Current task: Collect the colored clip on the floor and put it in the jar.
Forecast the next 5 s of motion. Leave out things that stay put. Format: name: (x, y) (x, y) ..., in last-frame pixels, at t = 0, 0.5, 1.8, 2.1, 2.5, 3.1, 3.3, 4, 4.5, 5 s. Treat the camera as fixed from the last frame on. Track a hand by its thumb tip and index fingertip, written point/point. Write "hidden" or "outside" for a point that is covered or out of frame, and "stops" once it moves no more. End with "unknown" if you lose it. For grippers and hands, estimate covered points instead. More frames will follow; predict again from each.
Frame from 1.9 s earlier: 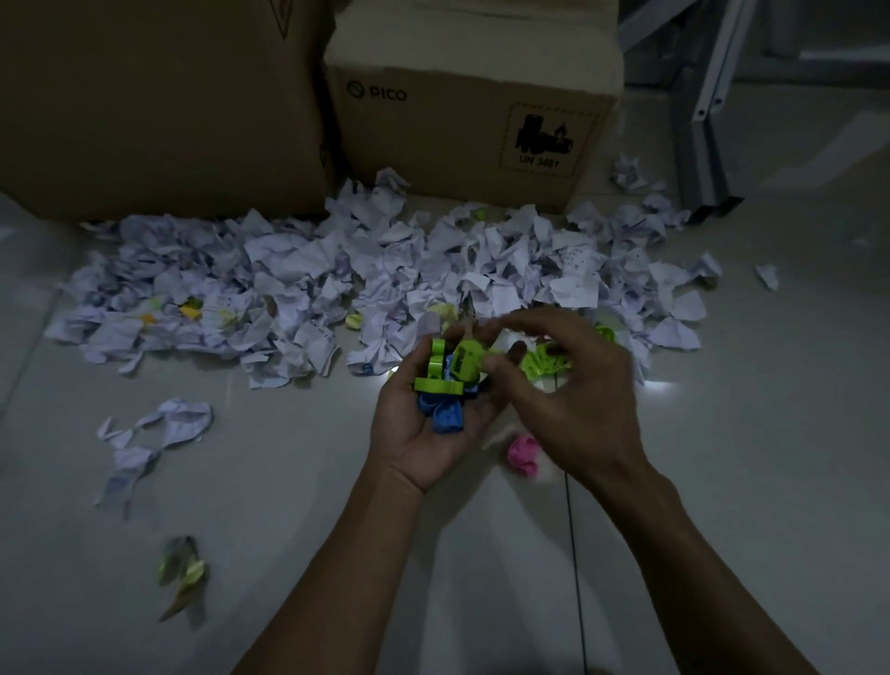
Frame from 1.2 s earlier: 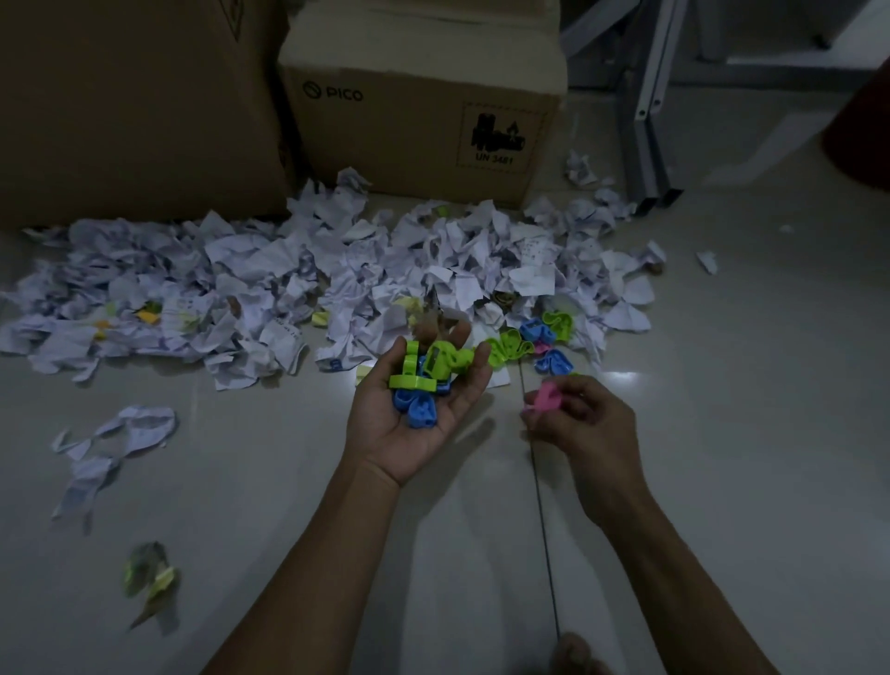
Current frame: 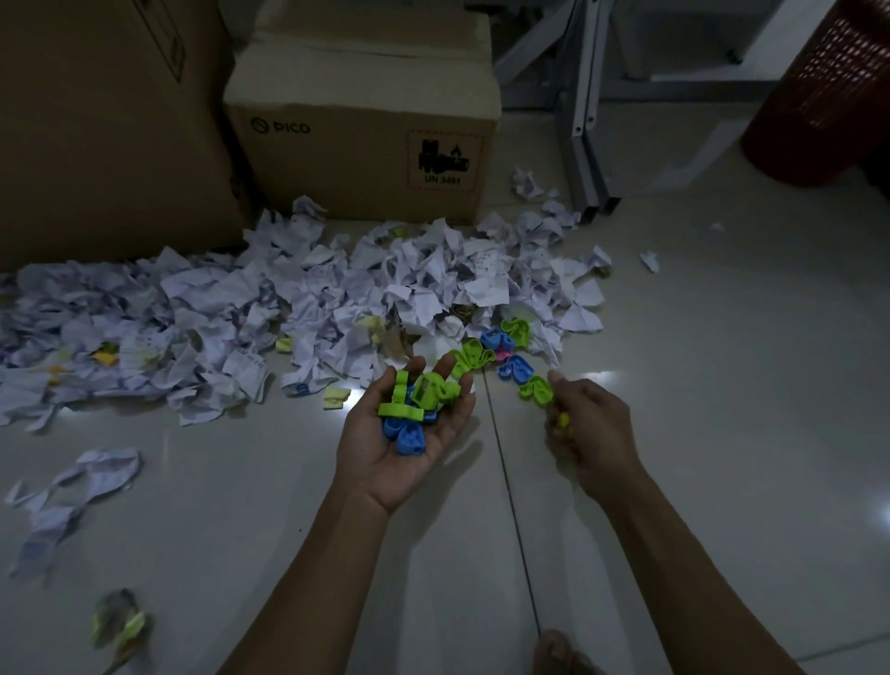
bunch of green and blue clips: (414, 409) (410, 410) (405, 413) (410, 407) (400, 413) (378, 413) (382, 415) (383, 415) (378, 415) (385, 412)
green clip: (535, 391) hidden (545, 390) (454, 450) (520, 387) (492, 359) (528, 377) hidden hidden hidden
blue clip: (516, 369) (516, 369) (502, 364) (403, 440) (390, 439) (367, 441) (370, 442) (370, 441) (367, 441) (374, 436)
bunch of green clips: (473, 356) (473, 356) (473, 356) (473, 356) (473, 356) (463, 346) (520, 356) (483, 350) (482, 352) (499, 349)
left hand: (405, 368)/(433, 365) (401, 368)/(428, 366) (397, 370)/(424, 368) (402, 374)/(432, 363) (390, 371)/(418, 361) (368, 371)/(396, 362) (372, 373)/(400, 363) (372, 373)/(404, 362) (368, 373)/(399, 363) (377, 367)/(409, 361)
right hand: (552, 373)/(558, 400) (542, 362)/(542, 385) (489, 372)/(502, 367) (390, 466)/(394, 412) (462, 373)/(472, 354) (445, 346)/(456, 334) (523, 328)/(499, 342) (459, 359)/(483, 336) (471, 349)/(485, 339) (480, 346)/(482, 342)

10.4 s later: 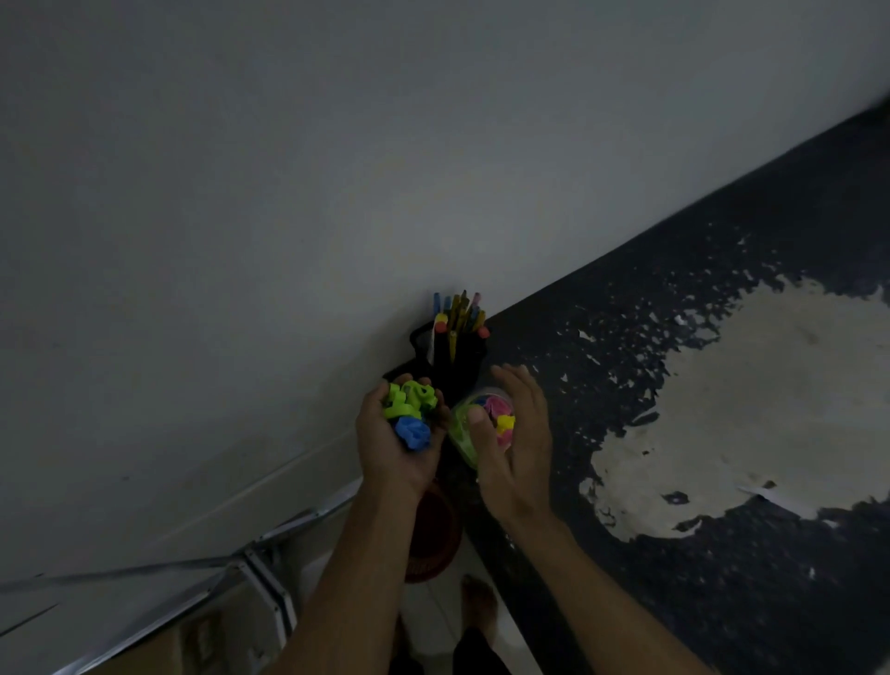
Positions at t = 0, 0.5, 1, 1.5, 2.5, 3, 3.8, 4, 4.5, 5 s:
bunch of green and blue clips: (410, 412) (432, 411) (420, 415) (412, 417) (482, 401) (479, 403) (496, 419) stops
blue clip: (412, 433) (452, 431) (452, 431) (463, 419) hidden hidden hidden hidden hidden hidden
left hand: (396, 379)/(417, 379) (416, 377)/(439, 377) (403, 388)/(430, 387) (397, 390)/(422, 386) (476, 371)/(489, 380) (495, 378)/(498, 381) (479, 384)/(489, 366) (496, 388)/(493, 361) (439, 382)/(456, 369) (206, 635)/(242, 593)
right hand: (481, 398)/(491, 365) (495, 390)/(485, 366) (473, 458)/(452, 402) (475, 416)/(466, 405) (524, 381)/(498, 369) (517, 384)/(494, 378) (530, 373)/(497, 374) (531, 373)/(499, 373) (529, 381)/(509, 375) (333, 575)/(321, 559)

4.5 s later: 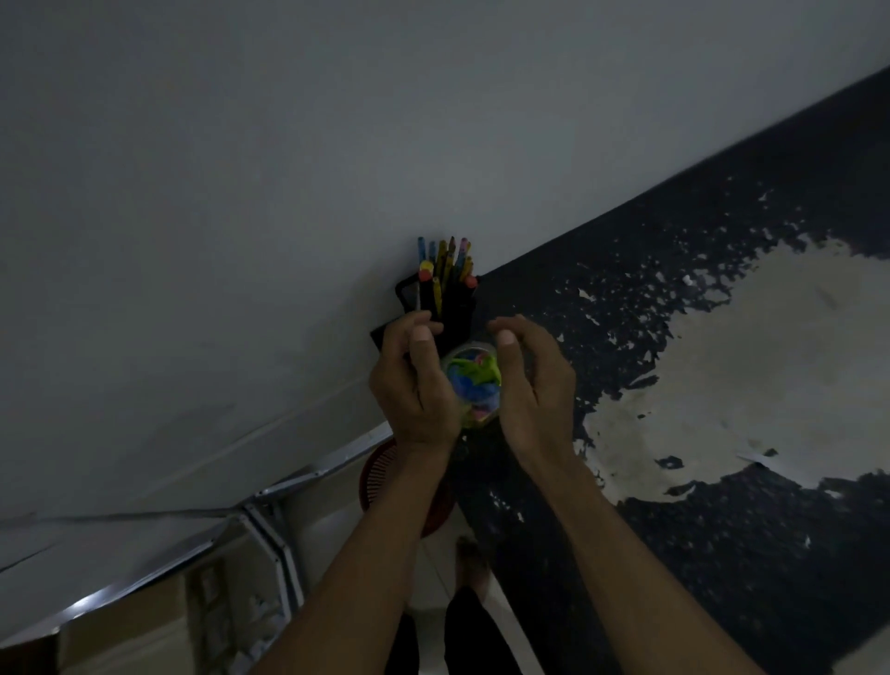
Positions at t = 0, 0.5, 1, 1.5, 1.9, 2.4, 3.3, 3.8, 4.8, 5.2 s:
left hand: (411, 329)/(433, 318) (149, 580)/(195, 540) outside outside outside outside outside outside outside outside
right hand: (511, 331)/(491, 325) (289, 525)/(277, 508) outside outside outside outside outside outside outside outside

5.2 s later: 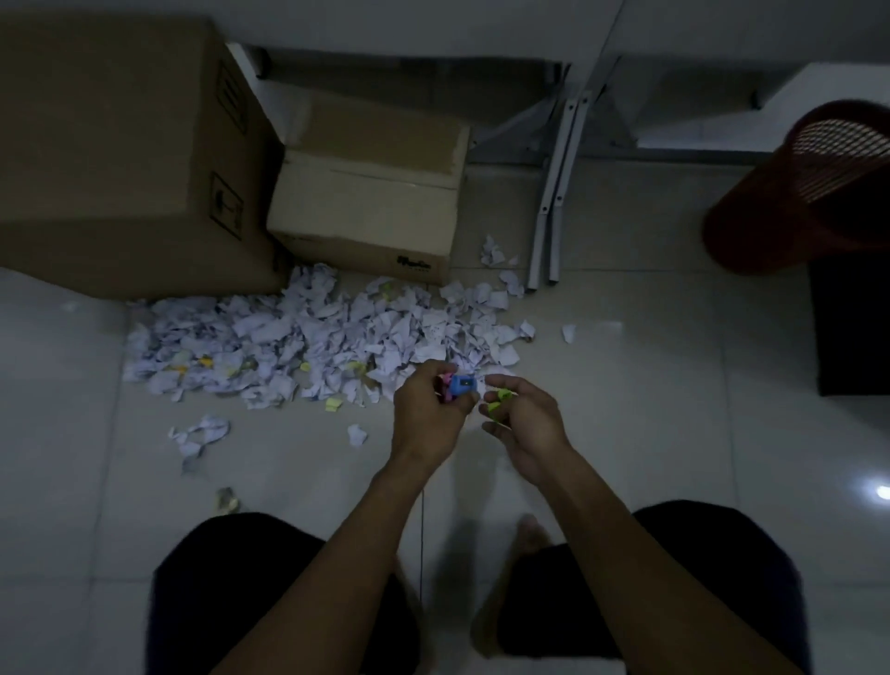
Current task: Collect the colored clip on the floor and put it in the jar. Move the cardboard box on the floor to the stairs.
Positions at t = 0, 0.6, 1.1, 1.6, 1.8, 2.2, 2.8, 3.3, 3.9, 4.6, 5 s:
green clip: (499, 404) outside hidden hidden hidden hidden hidden hidden hidden hidden hidden

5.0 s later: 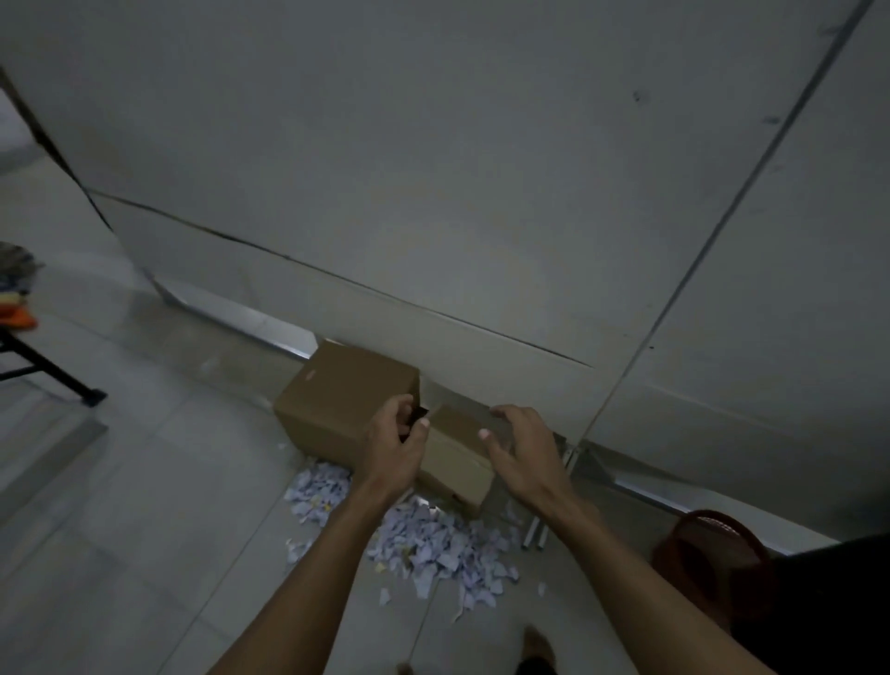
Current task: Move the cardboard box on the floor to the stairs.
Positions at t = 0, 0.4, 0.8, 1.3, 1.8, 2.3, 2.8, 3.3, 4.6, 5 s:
large brown cardboard box: (345, 404) (345, 404) (345, 404) (345, 404) (345, 404) (363, 402) (367, 406) (274, 406) outside hidden
left hand: (423, 419)/(417, 400) (350, 421)/(341, 403) (266, 410)/(258, 397) (182, 381)/(187, 369) (211, 377)/(216, 367) (299, 381)/(290, 369) (297, 385)/(293, 377) (180, 411)/(166, 400) outside unknown
right hand: (484, 431)/(491, 415) (408, 422)/(416, 409) (330, 411)/(340, 400) (245, 386)/(269, 381) (274, 382)/(298, 381) (359, 397)/(387, 398) (366, 403)/(392, 410) (273, 387)/(300, 381) outside unknown

